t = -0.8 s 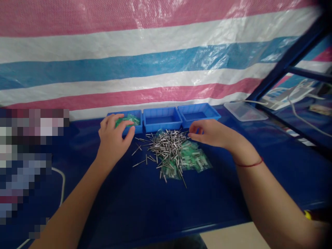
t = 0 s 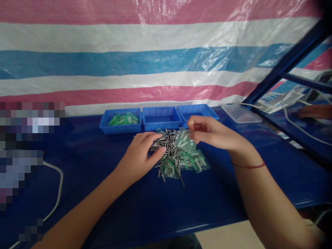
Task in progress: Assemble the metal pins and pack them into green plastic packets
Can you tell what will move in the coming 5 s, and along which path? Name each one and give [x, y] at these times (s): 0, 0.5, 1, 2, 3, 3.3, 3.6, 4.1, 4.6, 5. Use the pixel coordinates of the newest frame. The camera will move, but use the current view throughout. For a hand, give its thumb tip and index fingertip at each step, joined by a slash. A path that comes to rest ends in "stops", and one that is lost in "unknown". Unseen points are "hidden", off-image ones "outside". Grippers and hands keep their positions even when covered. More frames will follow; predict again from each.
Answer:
green plastic packet of pins: [185, 141] [160, 139] [153, 143] hidden hidden hidden hidden hidden hidden hidden
green plastic packet of pins: hidden hidden hidden [189, 149] [179, 133] [161, 135] [163, 148] [158, 144] hidden hidden
left hand: [163, 150]/[164, 138] [154, 142]/[157, 140] [149, 129]/[155, 136] [124, 122]/[123, 119] [156, 142]/[156, 135] [157, 141]/[158, 138] [154, 146]/[164, 142] [154, 135]/[157, 132] [127, 113]/[124, 107] [160, 152]/[164, 149]
right hand: [188, 139]/[195, 135] [167, 134]/[170, 149] [164, 144]/[157, 141] [198, 145]/[201, 145] [183, 136]/[183, 126] [171, 134]/[172, 130] [166, 137]/[165, 146] [167, 147]/[158, 144] [181, 139]/[186, 140] [194, 161]/[202, 156]

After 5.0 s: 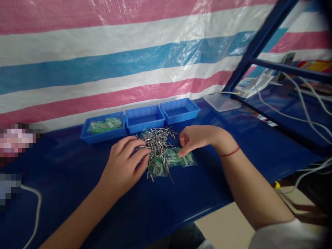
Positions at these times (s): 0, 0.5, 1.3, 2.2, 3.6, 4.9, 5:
green plastic packet of pins: [187, 158] [161, 146] [130, 145] hidden hidden hidden hidden
green plastic packet of pins: [174, 158] [174, 158] [174, 158] [174, 158] [134, 153] [103, 127] [89, 125]
left hand: [145, 155]/[149, 151] [155, 170]/[151, 146] [128, 154]/[129, 140] [105, 119]/[100, 115] [137, 151]/[142, 160] [96, 128]/[95, 124] [84, 123]/[83, 119]
right hand: [180, 157]/[189, 151] [163, 140]/[172, 140] [142, 143]/[143, 142] [174, 120]/[172, 124] [147, 158]/[140, 160] [161, 155]/[153, 147] [173, 165]/[167, 161]

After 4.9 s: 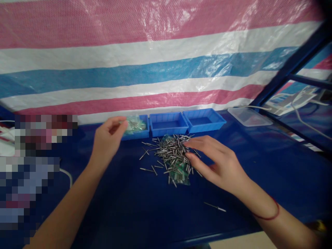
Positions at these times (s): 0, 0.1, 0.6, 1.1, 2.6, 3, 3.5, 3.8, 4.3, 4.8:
green plastic packet of pins: [134, 125] [121, 122] hidden hidden hidden hidden hidden hidden hidden hidden
green plastic packet of pins: hidden hidden hidden hidden [158, 145] [153, 144] [165, 143] [135, 120] hidden hidden
long metal pin: [215, 206] [215, 206] [209, 190] hidden hidden hidden hidden hidden hidden hidden
left hand: [129, 125]/[127, 121] [117, 120]/[116, 116] [125, 125]/[126, 121] [162, 144]/[165, 142] [148, 135]/[160, 148] [159, 148]/[159, 147] [157, 145]/[160, 136] [135, 123]/[128, 116] [123, 119]/[121, 116] [140, 129]/[140, 126]
right hand: [190, 160]/[184, 151] [201, 172]/[195, 167] [215, 198]/[206, 190] [192, 158]/[189, 158] [167, 147]/[161, 145] [171, 143]/[167, 142] [170, 144]/[172, 133] [173, 143]/[175, 128] [177, 140]/[178, 126] [182, 189]/[186, 174]

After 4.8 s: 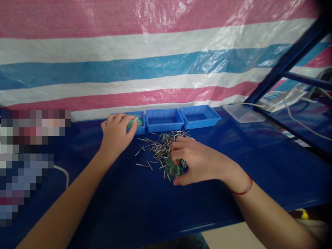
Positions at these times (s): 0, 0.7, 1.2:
green plastic packet of pins: [174, 168] [173, 168] [165, 155]
left hand: [136, 125]/[135, 122] [170, 177]/[172, 160] [166, 163]/[163, 157]
right hand: [176, 183]/[181, 168] [180, 172]/[182, 175] [171, 153]/[174, 156]

